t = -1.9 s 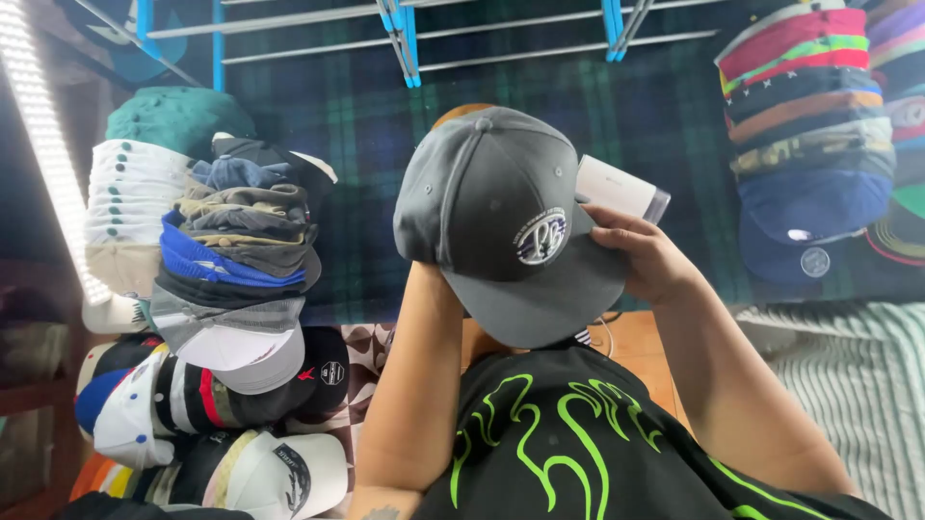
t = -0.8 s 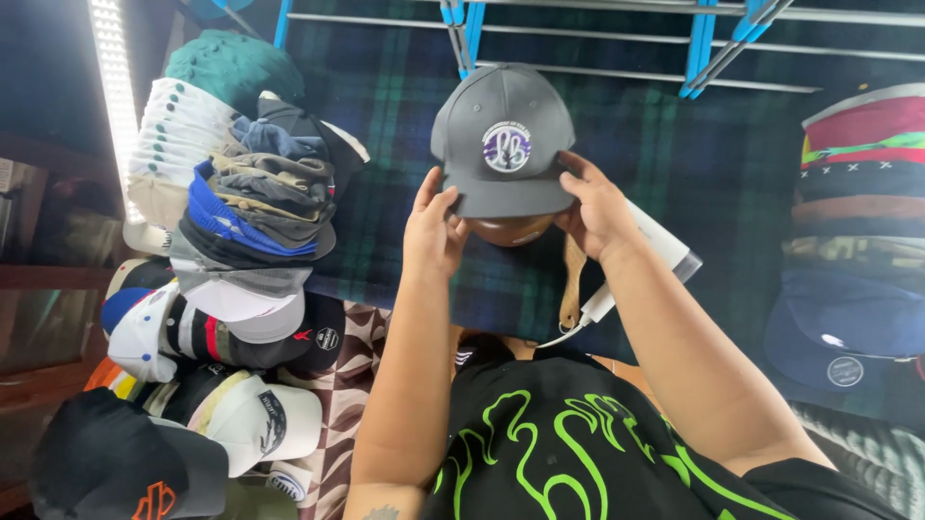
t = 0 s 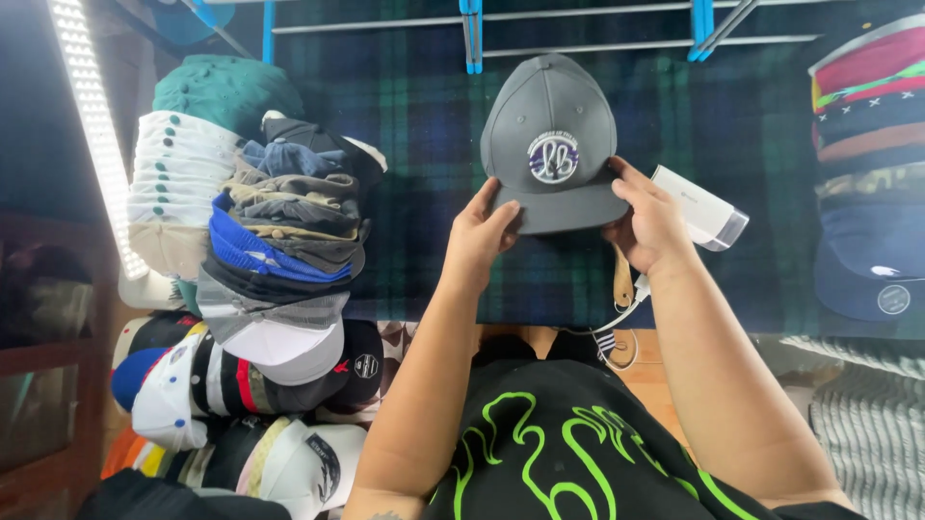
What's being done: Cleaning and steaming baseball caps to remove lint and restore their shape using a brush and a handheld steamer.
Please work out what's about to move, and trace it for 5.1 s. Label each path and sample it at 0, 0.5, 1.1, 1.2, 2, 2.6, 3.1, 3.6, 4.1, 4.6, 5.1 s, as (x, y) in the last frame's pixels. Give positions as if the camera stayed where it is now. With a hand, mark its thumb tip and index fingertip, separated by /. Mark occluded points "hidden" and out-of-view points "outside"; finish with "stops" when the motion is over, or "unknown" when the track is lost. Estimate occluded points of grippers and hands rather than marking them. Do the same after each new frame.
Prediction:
gray baseball cap with round logo: (551, 143) (550, 154) (551, 173) (552, 175) (550, 180) stops
left hand: (514, 205)/(491, 182) (514, 224)/(489, 186) (514, 238)/(492, 204) (515, 239)/(492, 204) (529, 158)/(491, 132) (551, 164)/(503, 134) (481, 181)/(482, 160) (490, 151)/(493, 128) (491, 156)/(490, 135) (487, 158)/(488, 137) (499, 129)/(501, 128)
right hand: (614, 180)/(613, 159) (612, 205)/(619, 177) (604, 228)/(613, 199) (601, 230)/(611, 202) (605, 155)/(628, 130) (582, 158)/(602, 139) (619, 191)/(615, 171) (589, 143)/(601, 128) (598, 140)/(601, 126) (591, 146)/(601, 127) (584, 137)/(593, 120)

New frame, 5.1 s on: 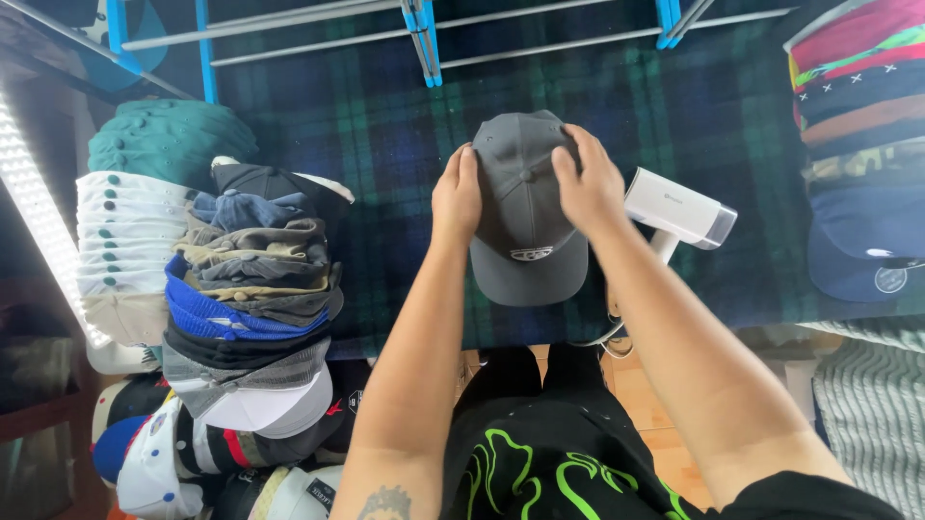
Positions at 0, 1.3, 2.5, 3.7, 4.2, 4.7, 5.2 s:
left hand: (468, 152)/(471, 146) (462, 147)/(476, 134) (492, 122)/(483, 141) (523, 204)/(455, 186) (495, 269)/(478, 251) (509, 273)/(494, 260) (505, 276)/(488, 263)
right hand: (559, 150)/(567, 130) (558, 142)/(557, 135) (535, 125)/(550, 126) (566, 196)/(595, 157) (571, 261)/(585, 221) (571, 263)/(584, 225) (568, 267)/(581, 233)

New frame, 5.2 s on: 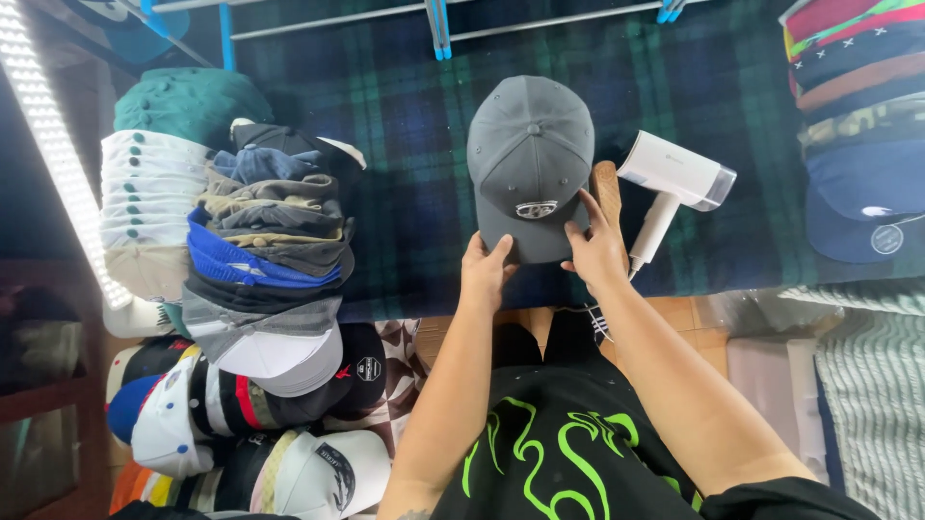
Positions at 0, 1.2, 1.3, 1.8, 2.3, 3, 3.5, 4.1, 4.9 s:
gray baseball cap with round logo: (530, 166) (547, 155) (551, 153) (559, 153) (551, 158) (561, 152) (561, 149) (543, 161) (529, 166)
wooden bristle brush: (608, 199) (648, 116) (645, 110) (660, 85) (655, 106) (660, 115) (638, 142) (613, 136) (590, 117)
left hand: (510, 234)/(494, 226) (567, 171)/(538, 133) (569, 172)/(541, 135) (570, 171)/(543, 136) (565, 176)/(537, 139) (570, 172)/(542, 139) (571, 173)/(547, 137) (553, 195)/(538, 149) (530, 218)/(525, 164)
right hand: (571, 222)/(583, 190) (624, 164)/(622, 122) (626, 149)/(621, 114) (632, 125)/(628, 95) (629, 155)/(624, 120) (635, 169)/(636, 131) (615, 196)/(622, 159) (608, 192)/(614, 153) (627, 165)/(623, 122)

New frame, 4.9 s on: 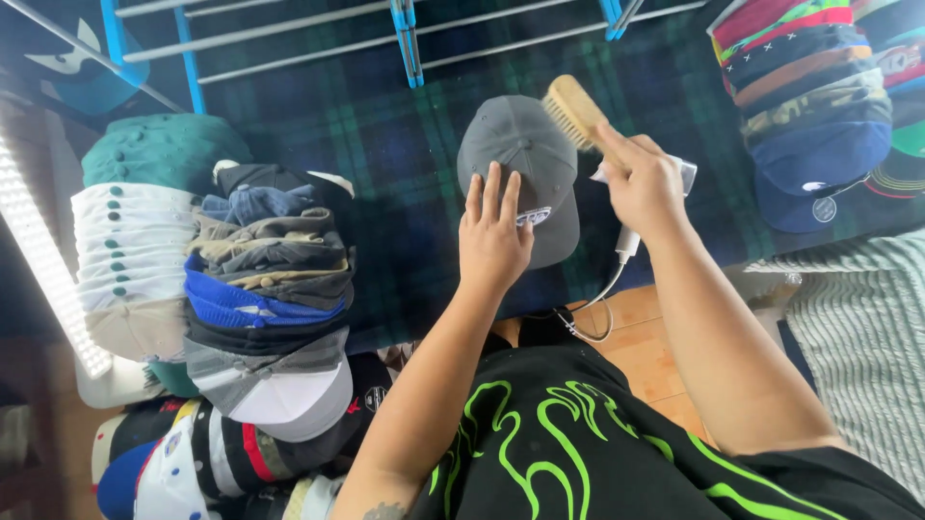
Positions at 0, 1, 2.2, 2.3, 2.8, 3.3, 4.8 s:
gray baseball cap with round logo: (520, 176) (527, 173) (535, 162) (536, 162) (539, 160) (536, 163) (511, 175)
wooden bristle brush: (585, 124) (554, 104) (556, 90) (558, 99) (574, 122) (536, 62) (448, 134)
left hand: (526, 224)/(517, 175) (515, 164)/(473, 130) (521, 160)/(479, 129) (521, 157)/(479, 127) (519, 153)/(482, 125) (516, 160)/(466, 136) (477, 199)/(462, 202)
right hand: (608, 166)/(601, 129) (591, 131)/(571, 103) (592, 101)/(575, 82) (593, 116)/(576, 93) (604, 148)/(588, 122) (579, 61)/(552, 57) (460, 75)/(445, 113)

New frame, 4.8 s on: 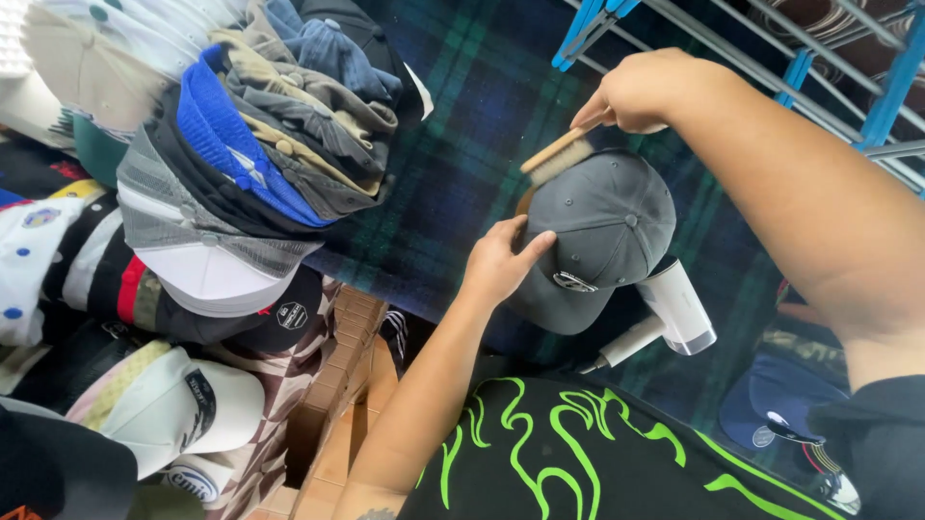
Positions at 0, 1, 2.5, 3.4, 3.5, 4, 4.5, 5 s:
gray baseball cap with round logo: (593, 235) (588, 243) (611, 241) (620, 243) (615, 244) (596, 238) stops
wooden bristle brush: (565, 147) (527, 175) (649, 221) (668, 211) (653, 234) (633, 275) (625, 282) (651, 272)
left hand: (550, 234)/(524, 217) (514, 262)/(517, 250) (538, 253)/(527, 253) (549, 255)/(528, 255) (542, 254)/(526, 255) (527, 250)/(515, 255) (524, 264)/(509, 263) (510, 291)/(498, 278)
right hand: (628, 107)/(578, 125) (557, 150)/(547, 147) (694, 239)/(679, 224) (673, 264)/(679, 236) (652, 281)/(657, 249) (617, 312)/(634, 282) (626, 321)/(647, 299) (635, 318)/(665, 295)

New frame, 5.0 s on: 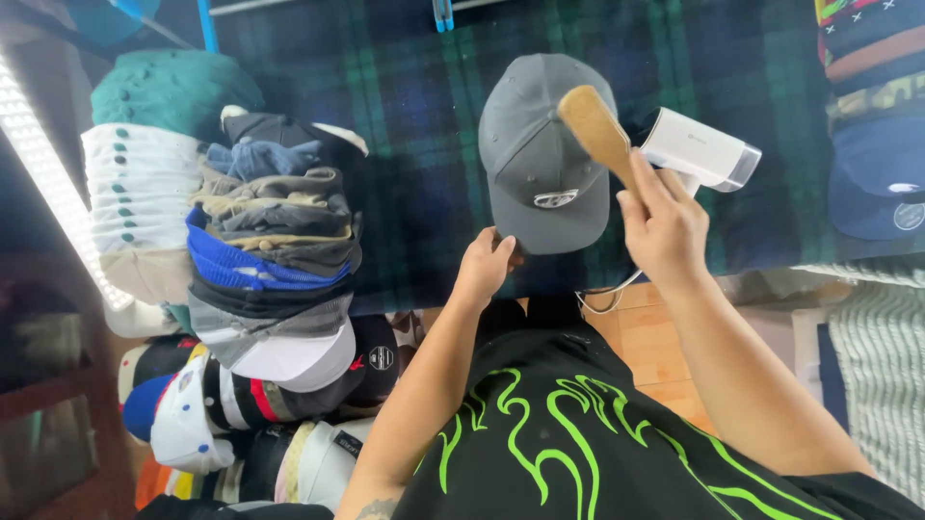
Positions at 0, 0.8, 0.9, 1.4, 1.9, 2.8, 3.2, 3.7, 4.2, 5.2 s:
wooden bristle brush: (607, 142) (513, 216) (508, 214) (540, 235) (530, 250) (565, 262) (605, 244) (647, 220) (627, 199) (608, 190)
left hand: (512, 237)/(503, 233) (475, 233)/(508, 236) (473, 233)/(508, 236) (452, 231)/(507, 227) (452, 236)/(508, 232) (449, 231)/(504, 232) (460, 228)/(508, 241) (467, 230)/(515, 240) (470, 233)/(516, 240) (463, 241)/(514, 246)
right hand: (624, 191)/(632, 154) (540, 253)/(531, 216) (532, 253)/(523, 216) (569, 272)/(555, 238) (561, 279)/(546, 252) (591, 298)/(582, 270) (615, 287)/(616, 259) (627, 267)/(644, 245) (623, 234)/(635, 212) (599, 206)/(621, 190)

